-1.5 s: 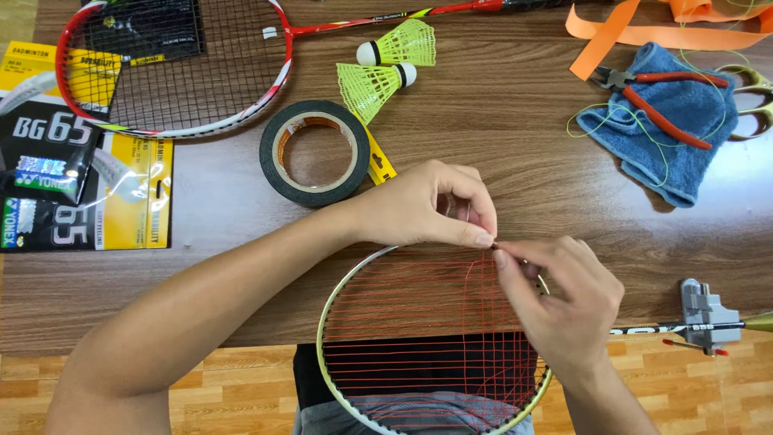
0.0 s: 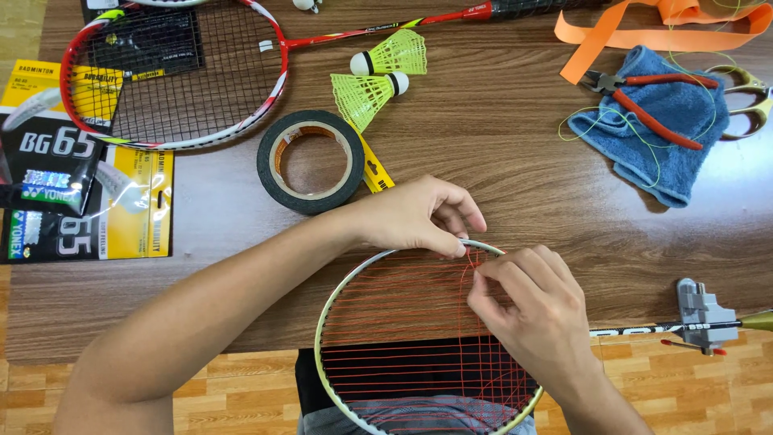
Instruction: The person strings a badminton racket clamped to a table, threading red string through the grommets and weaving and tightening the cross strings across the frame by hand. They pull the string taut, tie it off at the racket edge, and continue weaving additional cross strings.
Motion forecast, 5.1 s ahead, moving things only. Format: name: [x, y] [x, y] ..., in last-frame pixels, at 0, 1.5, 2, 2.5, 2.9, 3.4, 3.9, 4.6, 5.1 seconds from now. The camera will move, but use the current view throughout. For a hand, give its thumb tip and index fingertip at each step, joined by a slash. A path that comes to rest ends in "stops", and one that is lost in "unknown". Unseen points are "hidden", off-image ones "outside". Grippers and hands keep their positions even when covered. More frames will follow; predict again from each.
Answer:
red racket string: [471, 263] [486, 276] [471, 284] [497, 318] [468, 243] [478, 252] [471, 206] [481, 222] [478, 224]
left hand: [462, 255]/[481, 234] [509, 251]/[505, 245] [238, 68]/[180, 104] outside [308, 329]/[299, 318] [312, 313]/[305, 313] [317, 318]/[310, 316] stops
right hand: [478, 276]/[486, 274] outside/[749, 80] unknown

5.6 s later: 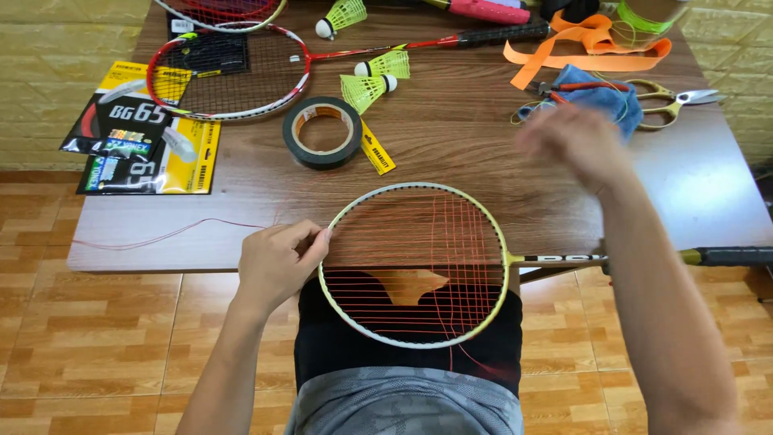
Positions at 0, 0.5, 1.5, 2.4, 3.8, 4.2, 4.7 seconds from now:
red racket string: [449, 187] [448, 181] [441, 173] [438, 155] [440, 151] [433, 121] [471, 147]
right hand: [540, 121]/[531, 125] [449, 154]/[446, 165] [435, 168]/[432, 179] [436, 146]/[437, 162] [469, 182]/[467, 199] [509, 162]/[514, 183] [528, 108]/[518, 126]

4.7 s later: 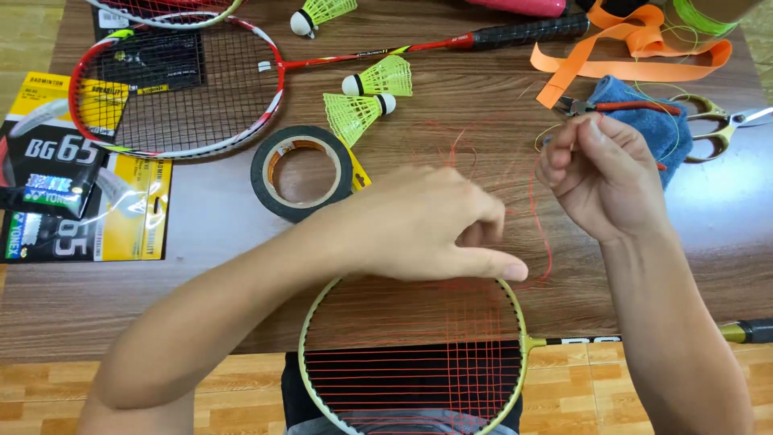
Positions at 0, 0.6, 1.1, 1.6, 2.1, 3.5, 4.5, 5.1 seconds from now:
red racket string: [507, 193] [505, 172] [495, 180] [495, 166] [475, 164] stops
left hand: [515, 280]/[472, 245] [470, 216]/[471, 225] [472, 180]/[463, 180] [474, 177]/[450, 174] [430, 234]/[411, 224] [426, 274]/[428, 249] [426, 271]/[426, 261] [422, 269]/[419, 263]
right hand: [592, 128]/[572, 154] [693, 66]/[670, 66] [518, 193]/[508, 191] [453, 219]/[452, 219] [441, 232]/[438, 236] [440, 241]/[439, 247] stops

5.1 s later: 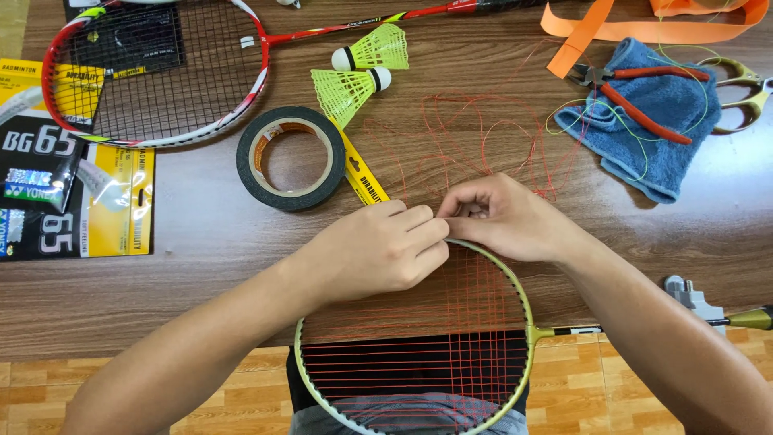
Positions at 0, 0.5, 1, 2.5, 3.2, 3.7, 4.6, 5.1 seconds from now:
red racket string: [483, 145] [483, 148] [482, 144] [469, 151] [468, 154] stops
left hand: [423, 260]/[421, 253] [419, 258]/[424, 249] [435, 262]/[442, 250] [399, 275]/[392, 259] [401, 269]/[391, 258] [412, 278]/[408, 272] [424, 284]/[415, 272] [410, 290]/[399, 282]
right hand: [444, 228]/[443, 231] [442, 229]/[443, 232] [458, 210]/[449, 206] [435, 257]/[437, 249] [427, 271]/[433, 262] [443, 271]/[438, 256] [555, 357]/[546, 341] [579, 408]/[570, 398]

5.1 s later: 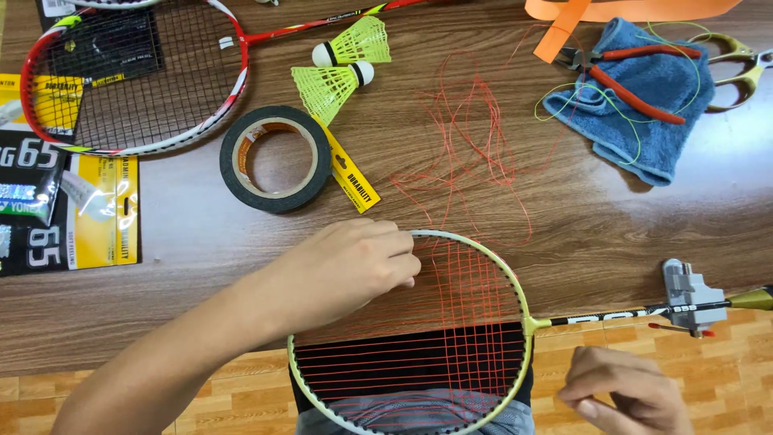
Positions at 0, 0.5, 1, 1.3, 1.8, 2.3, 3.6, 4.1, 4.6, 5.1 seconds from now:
left hand: [405, 289]/[395, 281] [384, 272]/[384, 268] [403, 274]/[393, 273] [392, 273]/[391, 271] [387, 267]/[391, 271] [421, 301]/[426, 291] [420, 294]/[402, 292] [424, 287]/[406, 284] [410, 282]/[406, 281] [417, 289]/[404, 282]
right hand: [582, 403]/[573, 393] [538, 397]/[534, 389] [495, 367]/[492, 348] [436, 313]/[416, 290] [424, 308]/[421, 301] [458, 300]/[457, 288] [473, 332]/[475, 320] [453, 318]/[444, 301] [445, 319]/[427, 303] [462, 318]/[434, 293]

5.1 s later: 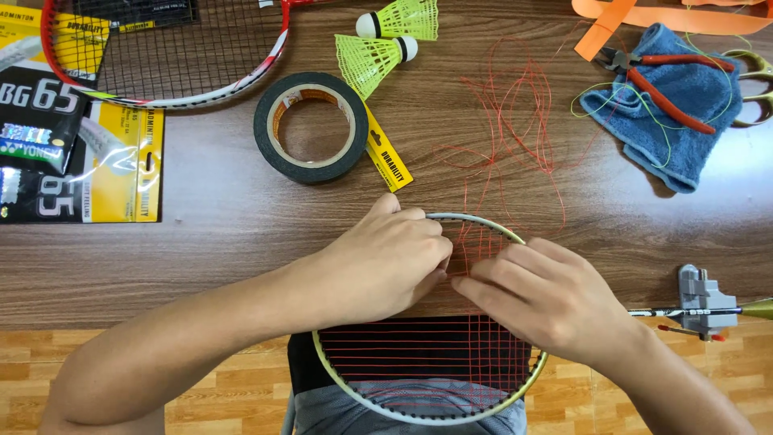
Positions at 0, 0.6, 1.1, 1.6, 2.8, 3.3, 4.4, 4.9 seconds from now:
red racket string: [507, 135] [505, 137] [500, 137] [499, 139] [515, 148] [518, 166] [517, 158] [514, 154]
left hand: [438, 279]/[425, 271] [428, 276]/[422, 276] [423, 274]/[419, 275] [423, 270]/[418, 274] [488, 325]/[491, 314] [441, 294]/[434, 287] [431, 294]/[429, 280] [437, 292]/[427, 287]
right hand: [484, 309]/[460, 283] [465, 317]/[445, 294] [467, 318]/[448, 302] [460, 316]/[445, 304] [513, 342]/[525, 331] [590, 424]/[582, 411] [456, 327]/[465, 299] [451, 301]/[447, 271]

